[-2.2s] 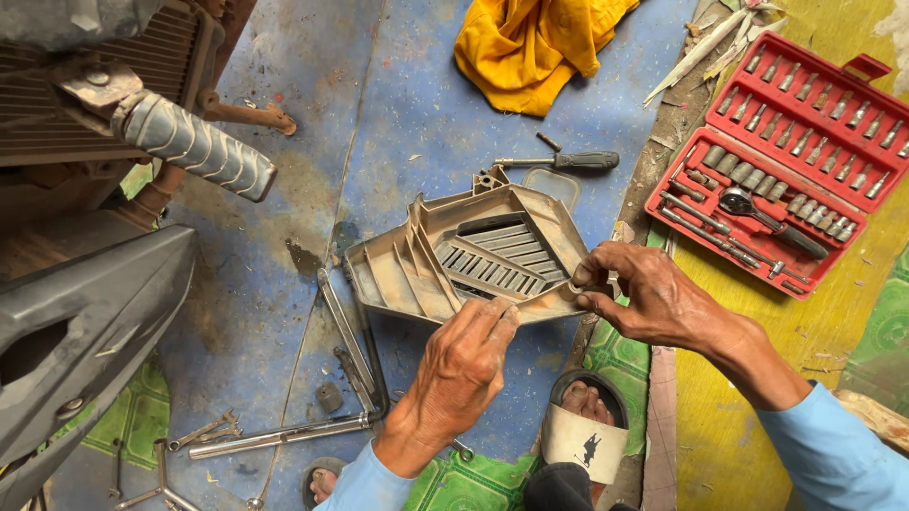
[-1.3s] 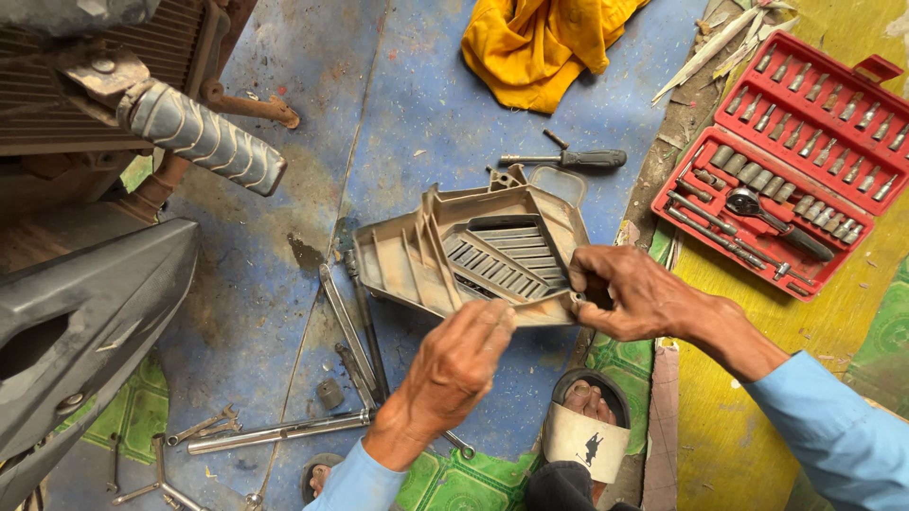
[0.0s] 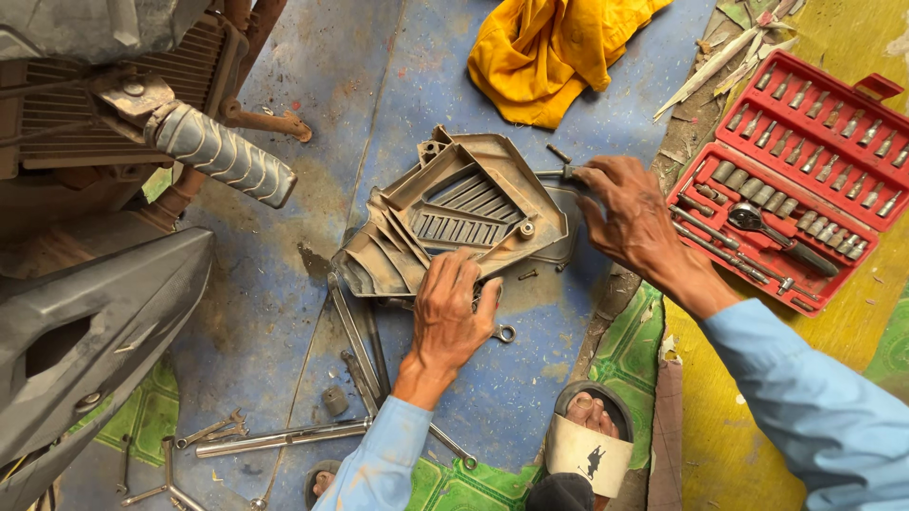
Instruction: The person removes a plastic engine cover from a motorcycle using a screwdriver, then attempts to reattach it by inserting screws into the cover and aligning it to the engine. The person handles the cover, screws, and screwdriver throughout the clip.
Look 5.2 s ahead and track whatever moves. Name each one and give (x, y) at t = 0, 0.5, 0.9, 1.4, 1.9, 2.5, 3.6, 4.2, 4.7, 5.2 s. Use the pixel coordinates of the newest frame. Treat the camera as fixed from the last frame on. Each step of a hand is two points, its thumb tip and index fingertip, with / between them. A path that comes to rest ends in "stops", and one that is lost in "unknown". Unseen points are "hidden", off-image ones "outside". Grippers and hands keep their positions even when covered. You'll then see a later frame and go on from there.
dusty plastic engine cover: (454, 216) (451, 215) (441, 205) (440, 205) (440, 204) (442, 202) (440, 215) (432, 211) (449, 202) (448, 192)
left hand: (494, 281)/(478, 268) (528, 262)/(514, 218) (518, 267)/(517, 225) (517, 267)/(515, 228) (514, 262)/(513, 226) (515, 263)/(513, 225) (512, 263)/(513, 224) (521, 261)/(521, 234) (531, 250)/(519, 212) (487, 249)/(477, 217)
right hand: (581, 198)/(574, 174) (561, 224)/(557, 205) (539, 244)/(538, 221) (529, 245)/(537, 230) (528, 248)/(531, 231) (537, 239)/(546, 224) (449, 139)/(443, 123) (499, 181)/(491, 145) (665, 191)/(665, 176) (578, 275)/(571, 262)

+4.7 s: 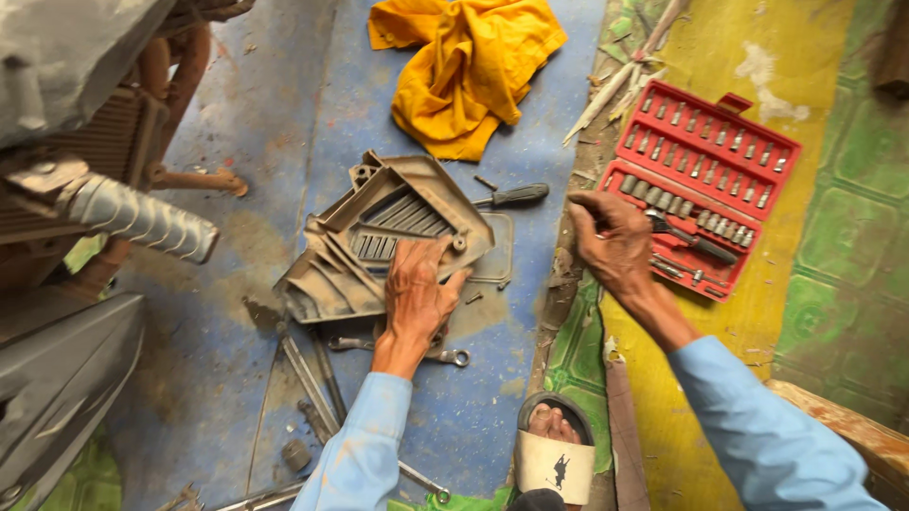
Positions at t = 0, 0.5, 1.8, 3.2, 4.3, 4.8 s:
small tub of screws: (381, 333) (381, 333) (393, 332) (426, 347) stops
left hand: (465, 273)/(449, 240) (422, 278)/(408, 249) (385, 352)/(365, 331) (444, 380)/(400, 349) (445, 373)/(415, 340) (448, 378)/(417, 345)
right hand: (572, 207)/(571, 194) (513, 291)/(504, 280) (420, 339)/(412, 329) (474, 361)/(450, 314) (461, 384)/(429, 333) (465, 372)/(443, 318)

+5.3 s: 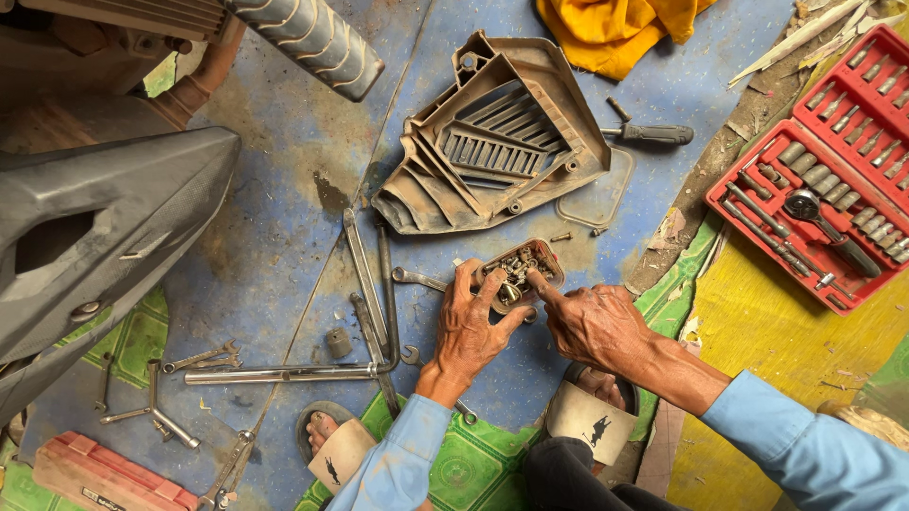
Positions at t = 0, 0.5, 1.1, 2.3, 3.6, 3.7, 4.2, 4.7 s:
left hand: (528, 315)/(503, 272) (529, 317)/(505, 272) (529, 316)/(506, 264) (521, 301)/(497, 258) (522, 286)/(500, 255) (523, 284)/(501, 254) (512, 278)/(499, 259) (508, 279)/(497, 255)
right hand: (553, 317)/(536, 264) (547, 273)/(551, 268) (564, 289)/(546, 278) (559, 312)/(551, 280) (564, 306)/(550, 270) (565, 307)/(550, 271) (556, 321)/(522, 280) (562, 304)/(538, 263)

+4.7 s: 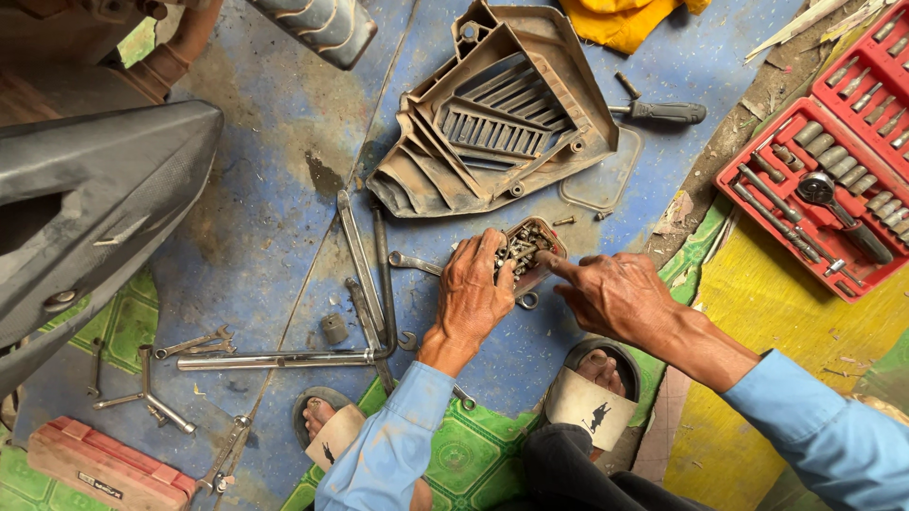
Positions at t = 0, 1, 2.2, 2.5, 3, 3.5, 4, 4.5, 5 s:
left hand: (510, 265)/(499, 240) (509, 265)/(497, 245) (506, 272)/(498, 244) (507, 271)/(497, 243) (506, 272)/(497, 242) (518, 285)/(499, 243) (523, 279)/(496, 245) (519, 265)/(496, 241) (519, 269)/(510, 255)
right hand: (566, 291)/(541, 248) (550, 294)/(545, 244) (553, 293)/(528, 265) (550, 295)/(533, 282) (549, 290)/(532, 272) (547, 292)/(524, 277) (551, 286)/(528, 280) (534, 281)/(527, 283) (539, 264)/(527, 273)

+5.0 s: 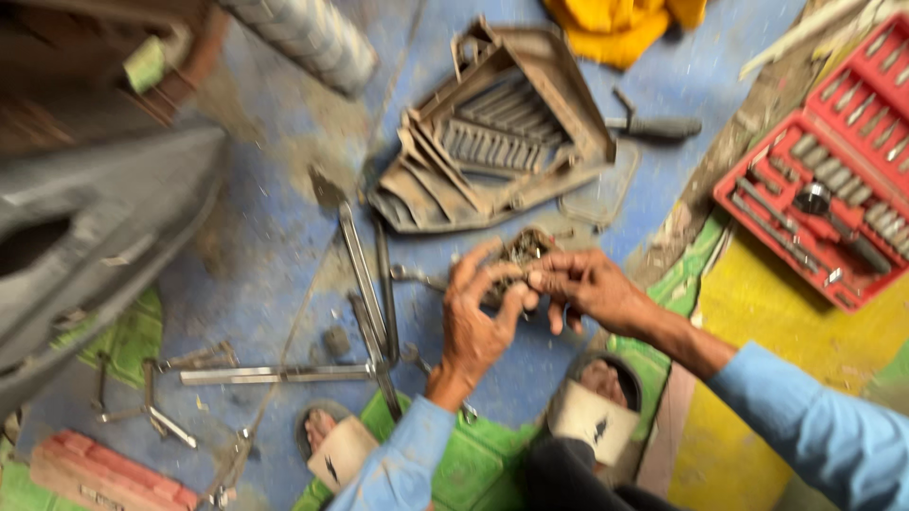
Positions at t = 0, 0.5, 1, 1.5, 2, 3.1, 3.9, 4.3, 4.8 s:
dusty plastic engine cover: (491, 133) (491, 133) (491, 133) (486, 131) (482, 131) (495, 143) (517, 129) (505, 149) (506, 150)
left hand: (519, 282)/(510, 268) (477, 225)/(463, 208) (438, 72)/(418, 37) (440, 46)/(437, 31) (447, 41)/(444, 42) (451, 56)/(449, 61) (487, 183)/(461, 148) (441, 189)/(404, 159) (435, 192)/(413, 174)
right hand: (538, 278)/(527, 286) (531, 90)/(526, 76) (481, 49)/(455, 21) (478, 43)/(455, 15) (474, 40)/(454, 17) (476, 41)/(478, 29) (640, 177)/(642, 166) (634, 228)/(634, 219) (634, 233)/(634, 223)

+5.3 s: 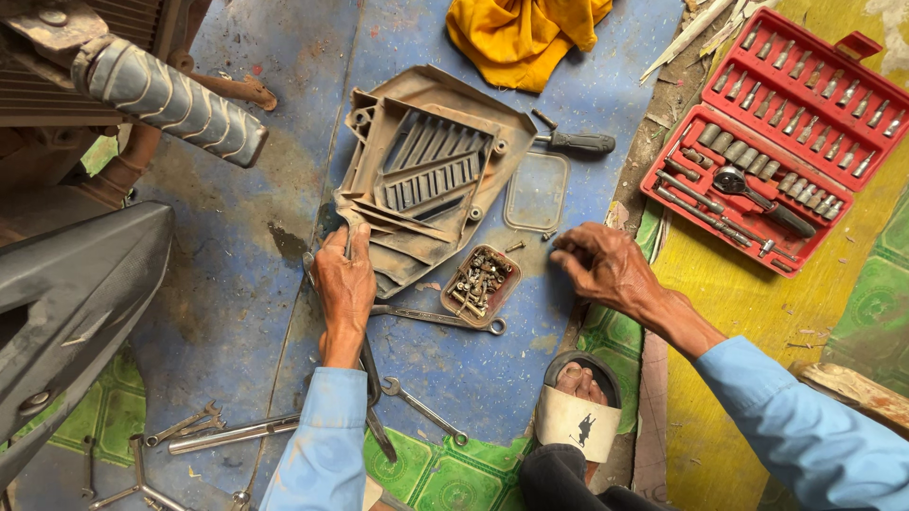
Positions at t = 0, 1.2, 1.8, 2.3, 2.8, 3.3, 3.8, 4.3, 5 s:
short metal screw: (548, 236) (509, 280) (498, 287) (529, 227) (536, 234) (533, 240) (529, 246) hidden hidden
thin rusty screw: (514, 247) (514, 247) (514, 247) (514, 247) (514, 247) hidden hidden hidden (485, 219)
left hand: (364, 225)/(356, 233) (503, 285)/(507, 276) (490, 288)/(496, 289) (369, 213)/(321, 197) (365, 212)/(338, 192) (373, 216)/(348, 193) (483, 282)/(447, 243) (512, 309)/(474, 257) (339, 126)/(347, 122)
right hand: (559, 257)/(559, 247) (518, 284)/(511, 275) (506, 288)/(500, 275) (534, 225)/(530, 219) (546, 244)/(538, 231) (526, 260)/(514, 248) (544, 258)/(541, 233) (540, 262)/(525, 245) (485, 221)/(480, 209)

